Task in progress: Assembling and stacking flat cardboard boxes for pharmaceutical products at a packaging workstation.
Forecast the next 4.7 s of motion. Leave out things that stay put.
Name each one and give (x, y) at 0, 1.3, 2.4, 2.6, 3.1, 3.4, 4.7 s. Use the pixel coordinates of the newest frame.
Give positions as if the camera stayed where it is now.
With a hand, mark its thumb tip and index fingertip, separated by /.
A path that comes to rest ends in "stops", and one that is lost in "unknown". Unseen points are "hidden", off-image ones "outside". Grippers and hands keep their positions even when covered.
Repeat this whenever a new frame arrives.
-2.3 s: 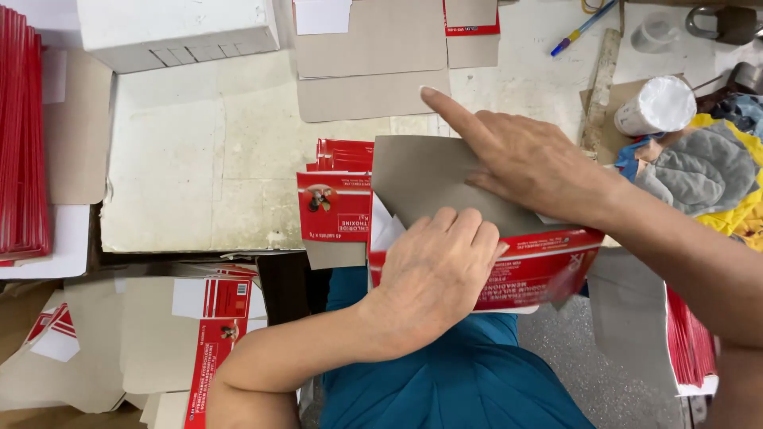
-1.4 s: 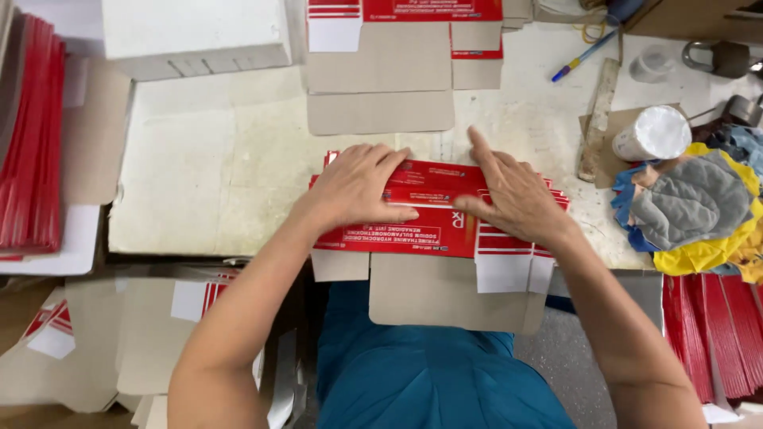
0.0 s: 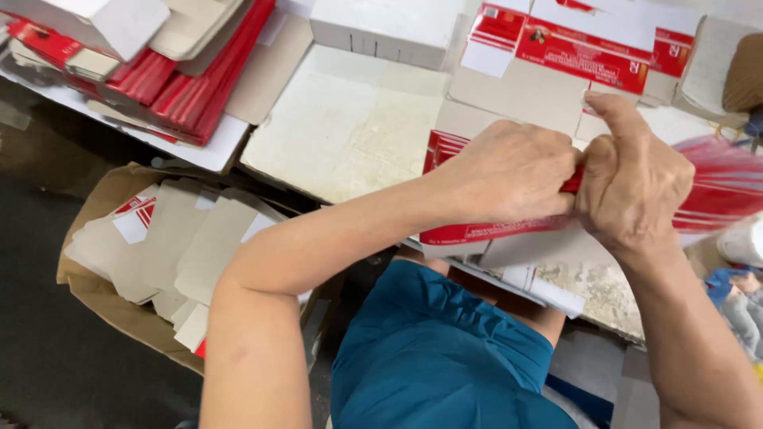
stack of folded red cartons: (572, 185) (559, 168) (575, 186) (608, 209) (577, 276) (550, 243) (497, 130)
left hand: (569, 200)/(538, 182) (441, 184)/(428, 74) (484, 208)/(442, 168) (544, 251)/(498, 206) (494, 316)/(462, 252) (464, 269)/(428, 212) (434, 190)/(381, 168)
right hand: (614, 135)/(614, 95) (649, 231)/outside (698, 208)/outside (671, 226)/(731, 165) (697, 273)/(692, 202) (735, 232)/(716, 168) (560, 177)/(613, 48)

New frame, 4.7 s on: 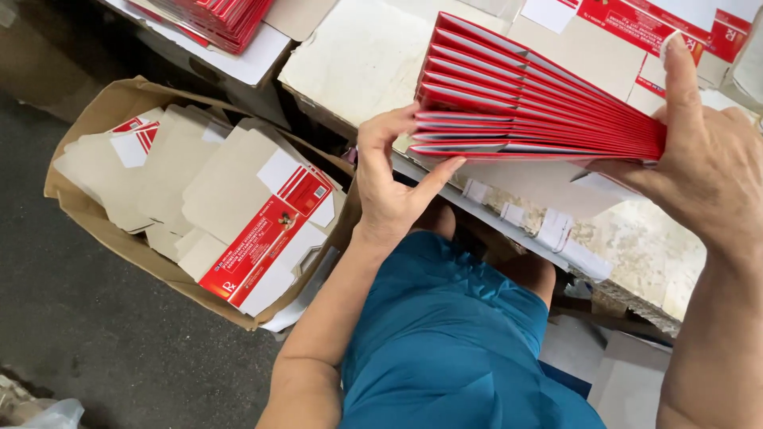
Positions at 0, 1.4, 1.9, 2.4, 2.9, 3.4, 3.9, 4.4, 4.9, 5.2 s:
stack of folded red cartons: (536, 110) (391, 124) (366, 129) (377, 116) (433, 3) (414, 15) (411, 22) (353, 75) (407, 76) (407, 76)
narrow off-white block: hidden outside outside outside outside outside outside outside outside (449, 36)
left hand: (460, 159)/(412, 123) (315, 131)/(315, 130) (283, 145)/(281, 146) (287, 143)/(288, 144) (362, 32)/(359, 40) (369, 21)/(363, 36) (369, 23)/(364, 38) (334, 46)/(335, 63) (375, 37)/(381, 10) (475, 94)/(502, 94)
right hand: (584, 174)/(681, 43) (479, 15)/outside (478, 41)/outside outside outside outside outside (413, 44)/outside (376, 73)/outside (462, 83)/(508, 28)

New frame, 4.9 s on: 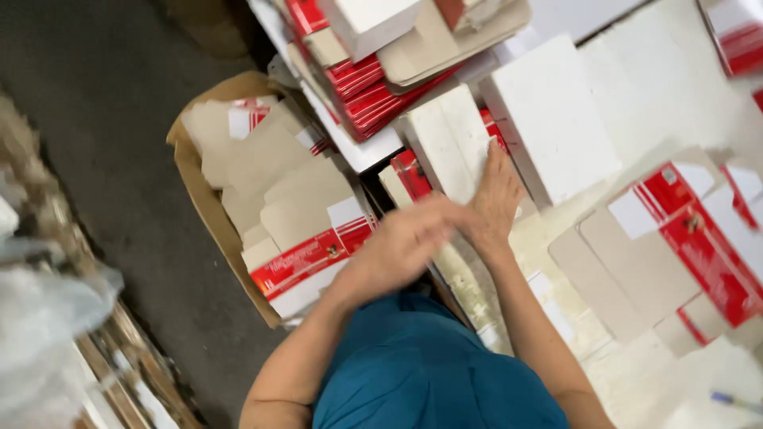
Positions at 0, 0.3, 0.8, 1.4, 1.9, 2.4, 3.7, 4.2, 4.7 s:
narrow off-white block: (451, 143) (507, 233) stops
bunch of flat carton blanks: (304, 238) (304, 238) (304, 238) (338, 251) (344, 262) (356, 294) (356, 308) (352, 308) (322, 309)
left hand: (437, 228)/(452, 207) (484, 378)/(506, 386) (478, 342)/(480, 343) (354, 262)/(330, 230) (341, 245)/(325, 213) (357, 295)/(346, 290) (331, 342)/(289, 302) (332, 328)/(314, 316) (283, 340)/(262, 315)
right hand: (438, 195)/(500, 145) (512, 237)/(573, 218) (620, 320)/(679, 320) (594, 278)/(636, 269) (590, 295)/(627, 289) (593, 302)/(624, 296) (409, 309)/(397, 253) (399, 296)/(387, 253) (421, 318)/(434, 253)

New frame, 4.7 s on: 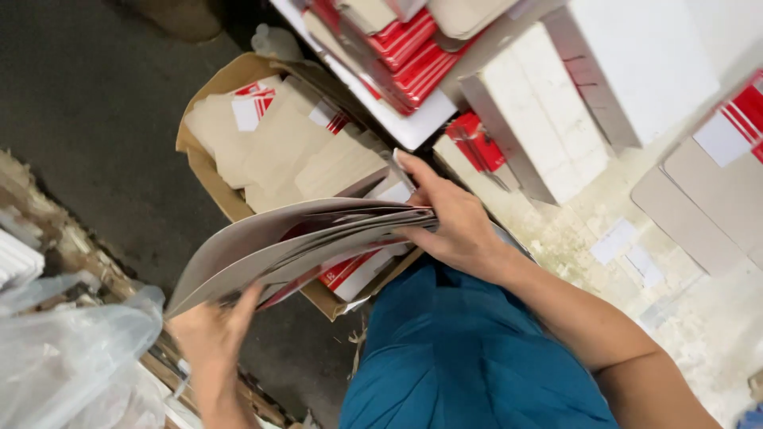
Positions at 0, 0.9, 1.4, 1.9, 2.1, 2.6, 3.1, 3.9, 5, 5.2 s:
bunch of flat carton blanks: (304, 253) outside (713, 278) (754, 242) (745, 260) (743, 268) (726, 264) (716, 216) outside outside
large flat carton blanks: (280, 226) outside outside outside outside hidden hidden hidden hidden hidden
single flat carton blank: hidden hidden hidden outside outside outside (757, 104) hidden hidden hidden
left hand: (263, 286)/(234, 264) outside outside outside outside (748, 147)/(742, 143) (666, 54)/(660, 46) (635, 205)/(615, 123) outside (699, 200)/(761, 64)
right hand: (403, 235)/(400, 158) outside outside outside outside outside outside (730, 284)/(762, 277) outside outside

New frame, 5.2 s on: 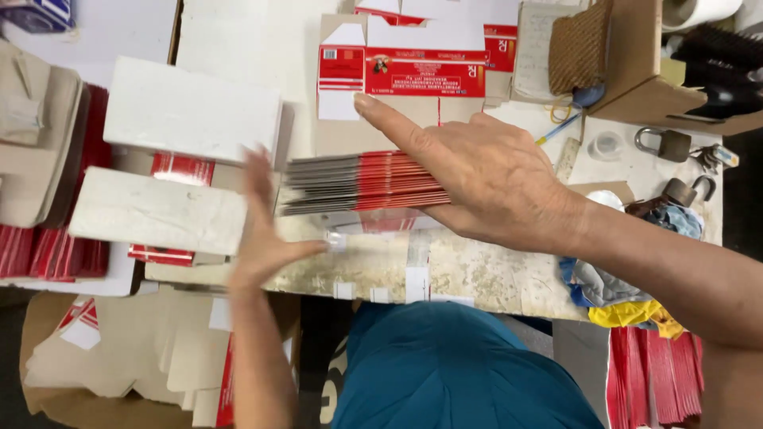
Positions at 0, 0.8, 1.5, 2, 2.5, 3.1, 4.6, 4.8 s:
bunch of flat carton blanks: (399, 181) (418, 76) (422, 148) stops
bunch of flat carton blanks: (209, 363) (209, 363) (209, 363) (230, 344) (265, 332) outside (452, 60) (453, 55)
left hand: (338, 243)/(260, 149) (387, 87)/(357, 41) (133, 327)/(120, 318) (228, 326)/(183, 323) (274, 339)/(264, 336) outside (387, 165)/(356, 158) (374, 193)/(357, 175)
right hand: (396, 212)/(379, 93) (488, 86)/(548, 25) (325, 209)/(308, 181) (341, 217)/(331, 201) (345, 218)/(340, 205) (357, 208)/(367, 161) (511, 85)/(571, 7) (528, 58)/outside

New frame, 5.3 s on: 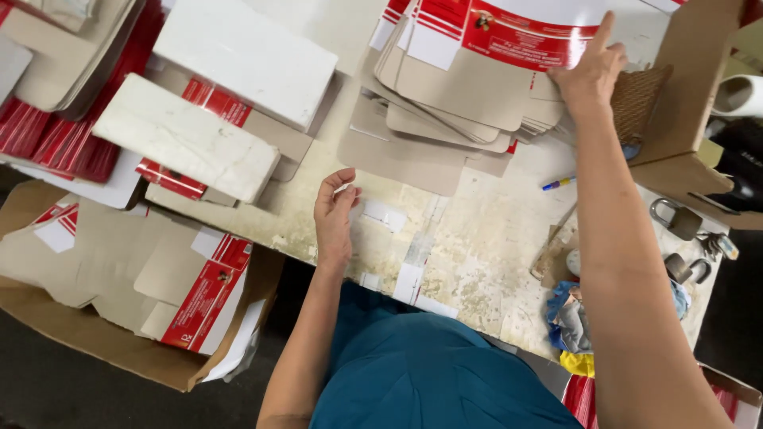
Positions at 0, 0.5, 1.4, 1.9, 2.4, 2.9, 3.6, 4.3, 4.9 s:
bunch of flat carton blanks: (495, 48) (512, 74) (419, 225) hidden hidden hidden hidden hidden hidden
open brown cardboard box: (137, 284) (137, 284) (137, 284) (189, 304) (181, 354) (177, 348) (178, 327) (194, 331) (307, 334)
left hand: (350, 192)/(349, 175) (328, 200)/(328, 185) (259, 325)/(238, 314) (265, 373)/(242, 385) (286, 385)/(284, 375) (291, 407)/(290, 401) (256, 411)/(259, 395) (282, 396)/(288, 382) outside
right hand: (548, 76)/(618, 13) (583, 114)/(665, 74) (300, 165)/(281, 147) (181, 338)/(135, 342) (232, 391)/(202, 378) (286, 366)/(256, 342) (312, 356)/(283, 327) (319, 341)/(307, 311) (289, 385)/(279, 370)

